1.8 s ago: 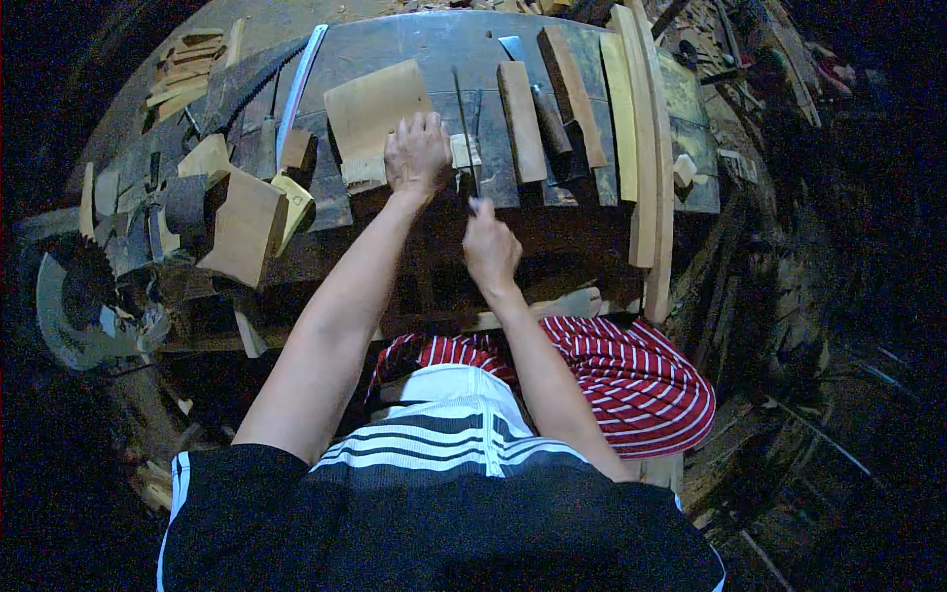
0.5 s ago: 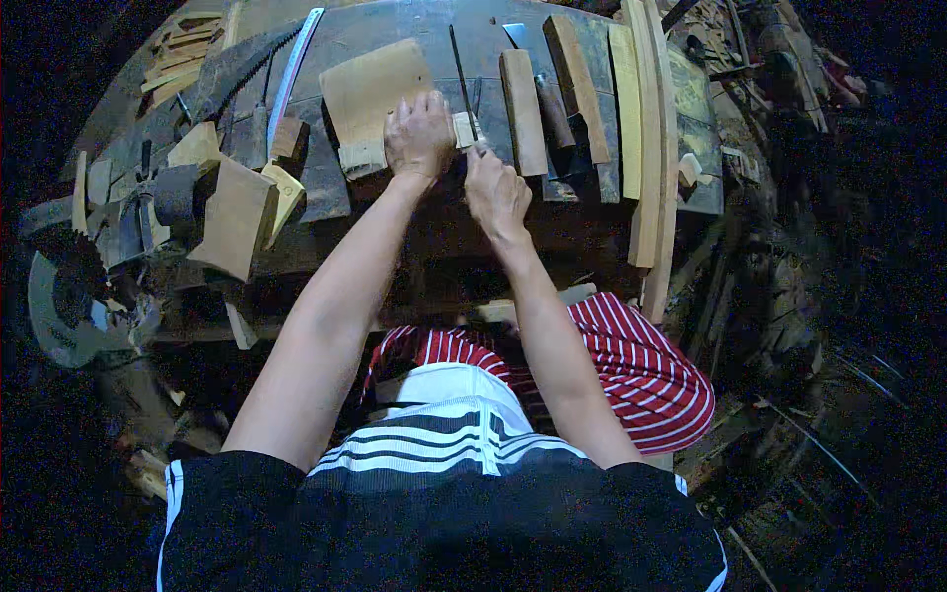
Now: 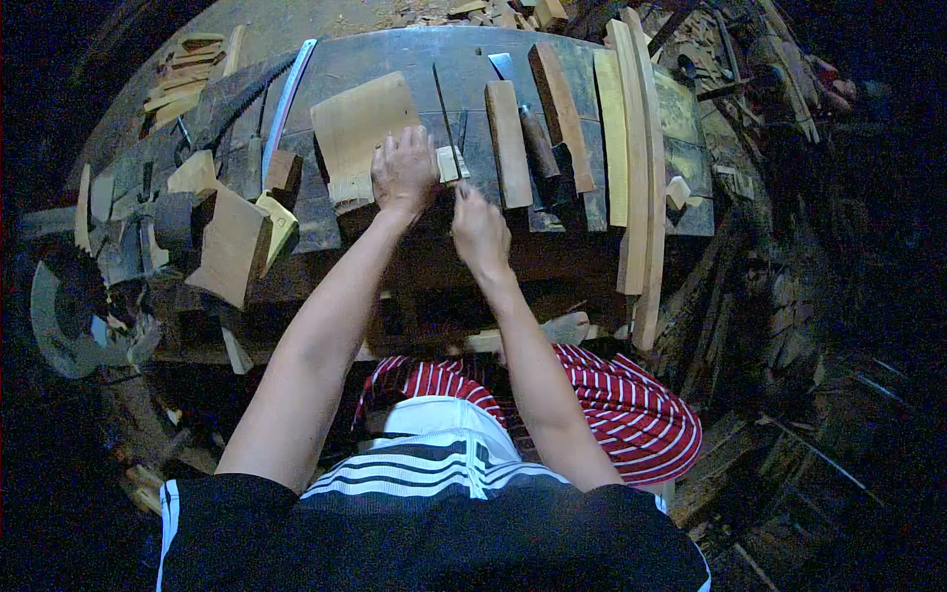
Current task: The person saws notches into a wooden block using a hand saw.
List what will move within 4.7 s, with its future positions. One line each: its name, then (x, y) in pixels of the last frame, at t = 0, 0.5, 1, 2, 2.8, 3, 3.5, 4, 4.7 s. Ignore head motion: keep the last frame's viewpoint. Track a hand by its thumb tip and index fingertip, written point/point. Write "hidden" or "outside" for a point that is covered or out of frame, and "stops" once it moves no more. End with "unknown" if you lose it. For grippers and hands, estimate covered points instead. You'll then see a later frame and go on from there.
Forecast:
hand saw with cloth-wrapped handle: (453, 149) (453, 148) (457, 160) (452, 143) (453, 139) (464, 191) (454, 149) (452, 140) (455, 164)
right hand: (462, 196)/(466, 203) (464, 211)/(470, 213) (466, 220)/(469, 221) (460, 207)/(462, 205) (463, 211)/(464, 215) (467, 229)/(471, 235) (461, 211)/(464, 215) (460, 202)/(464, 208) (463, 216)/(463, 218)

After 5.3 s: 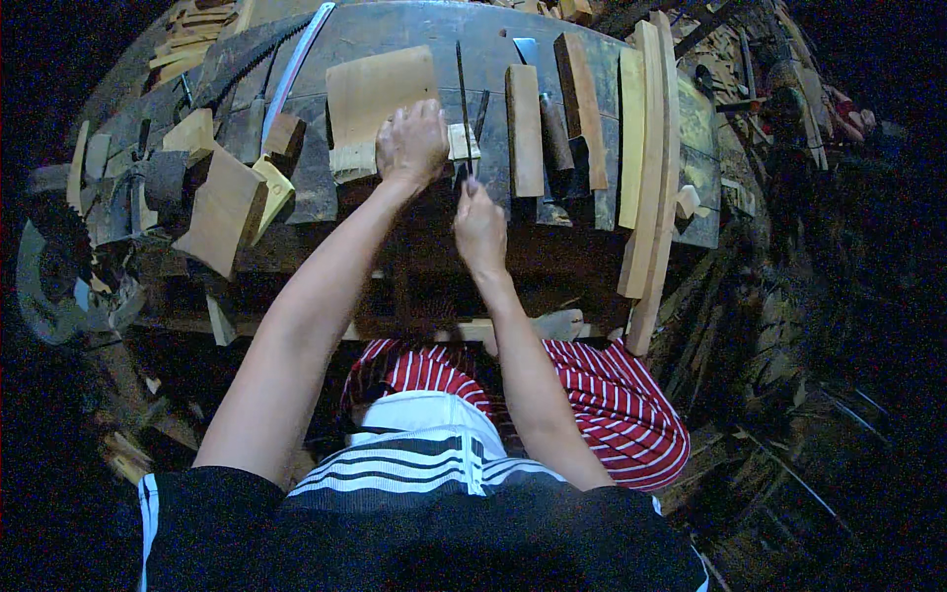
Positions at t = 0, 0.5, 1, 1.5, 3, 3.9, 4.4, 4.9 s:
hand saw with cloth-wrapped handle: (466, 130) (471, 174) (471, 165) (470, 172) (470, 126) (457, 139) (584, 138) (581, 155)
pale notched wooden block: (402, 152) (403, 154) (404, 159) (406, 161) (404, 162) (373, 182) (393, 208) (381, 242)
left hand: (442, 115)/(430, 114) (442, 117)/(430, 113) (444, 126)/(435, 120) (442, 127)/(433, 121) (464, 147)/(439, 121) (422, 168)/(421, 141) (427, 232)/(415, 175) (422, 263)/(420, 208)
right hand: (467, 191)/(468, 196) (468, 219)/(470, 225) (470, 217)/(473, 225) (473, 225)/(475, 227) (474, 170)/(475, 189) (470, 216)/(476, 214) (574, 171)/(594, 167) (465, 213)/(456, 215)

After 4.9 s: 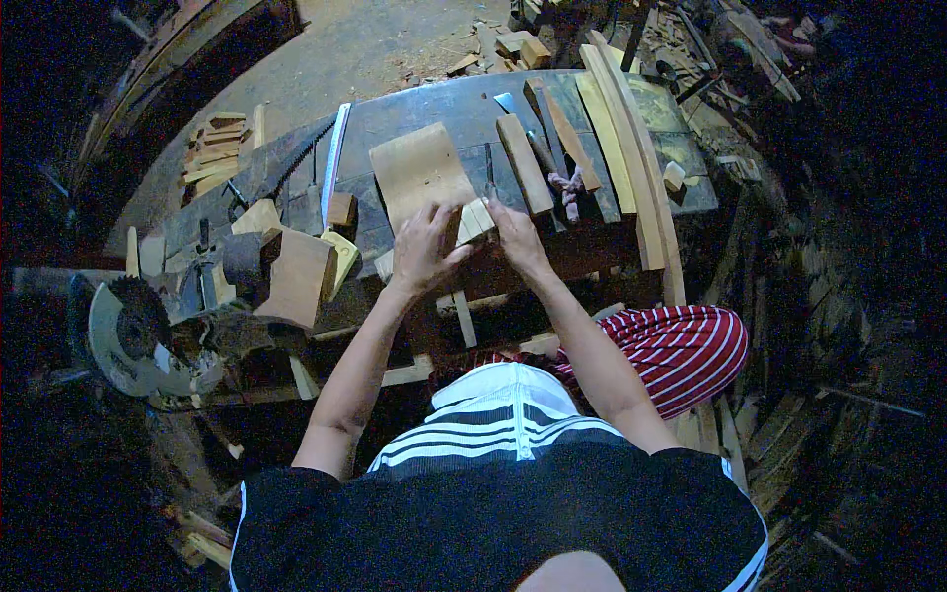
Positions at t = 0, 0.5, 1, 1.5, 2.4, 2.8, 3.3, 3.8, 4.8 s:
pale notched wooden block: (435, 241) (435, 214) (433, 208) (435, 209) (436, 213) (443, 213) (442, 214) (451, 236) (445, 235)
wide curved wooden board: (420, 172) (420, 172) (420, 172) (420, 172) (420, 172) (420, 172) (420, 170) (410, 198) (410, 197)
light tan wooden bar: (524, 163) (524, 163) (524, 163) (518, 157) (512, 233) (533, 200) (504, 147) (405, 143) (471, 174)
narrow chisel with wooden handle: (491, 188) (491, 200) (504, 202) (553, 176) stops
left hand: (468, 249)/(457, 207) (457, 223)/(456, 188) (453, 220)/(449, 184) (464, 214)/(452, 184) (464, 216)/(454, 183) (475, 213)/(457, 181) (456, 234)/(442, 187) (462, 258)/(444, 211) (452, 262)/(437, 220)
right hand: (489, 205)/(485, 216) (494, 236)/(508, 208) (514, 238)/(526, 220) (514, 191)/(529, 167) (513, 262)/(530, 246) (530, 226)/(546, 214) (506, 174)/(518, 157) (429, 163)/(428, 139) (480, 189)/(476, 192)

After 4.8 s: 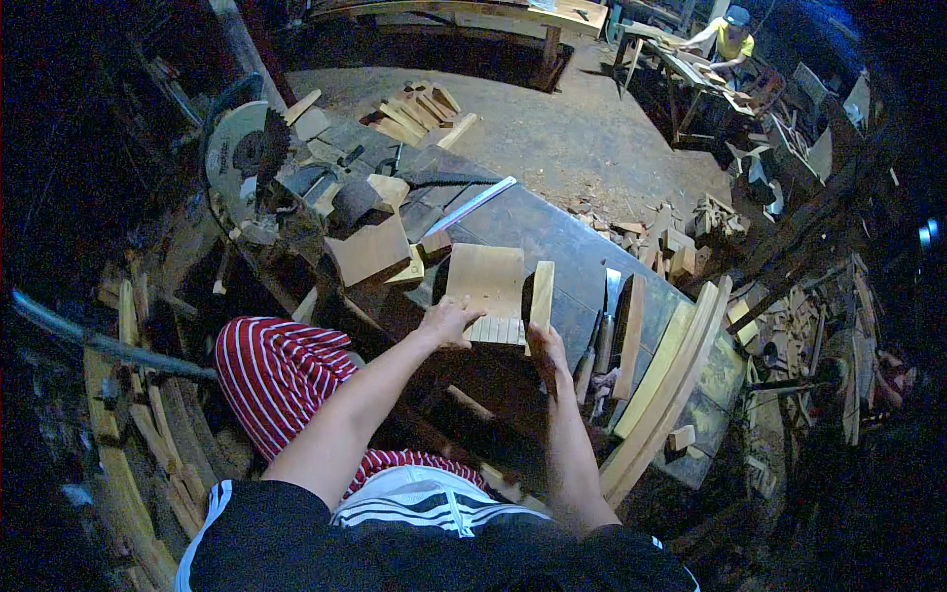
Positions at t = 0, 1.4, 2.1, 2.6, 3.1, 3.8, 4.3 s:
light tan wooden bar: (542, 306) (541, 347) (539, 336) (543, 344) (542, 339) (554, 354) (554, 354)
left hand: (465, 349)/(485, 313) (505, 342)/(508, 314) (504, 346)/(506, 318) (505, 345)/(507, 317) (490, 350)/(502, 316) (476, 346)/(499, 311) (487, 360)/(502, 326)
right hand: (534, 322)/(531, 322) (533, 380)/(556, 370) (535, 379)/(558, 350) (533, 374)/(564, 359) (547, 363)/(563, 353) (596, 405)/(605, 397) (625, 363)/(641, 357)

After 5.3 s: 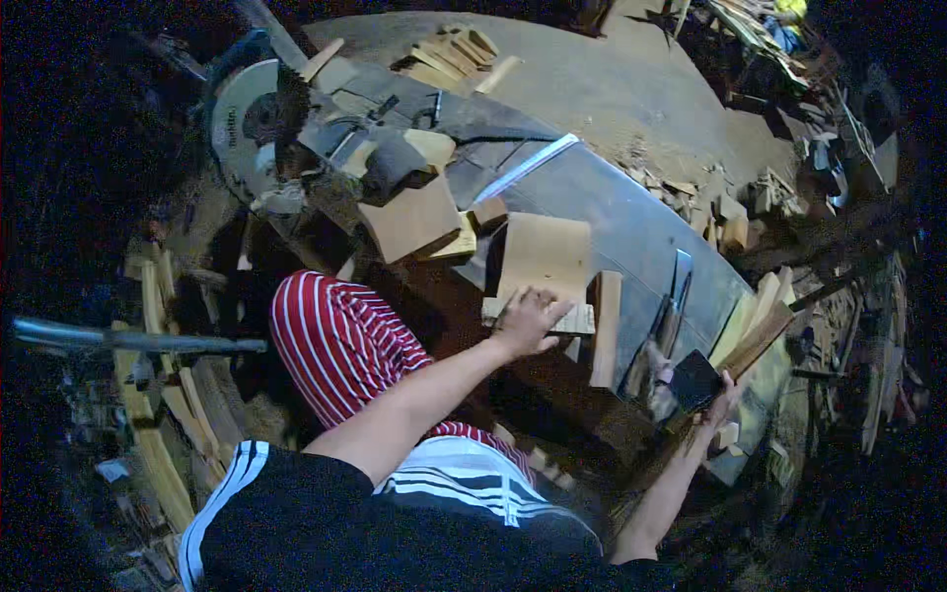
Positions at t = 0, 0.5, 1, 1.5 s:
reddish-brown wooden bar: (744, 355) (743, 363) (738, 394) (717, 383)
thin dark square sheet: (692, 380) (692, 360) (693, 327) (693, 294)
right hand: (721, 366)/(698, 356) (738, 367)/(723, 364) (721, 398)/(731, 396) (704, 393)/(726, 398)

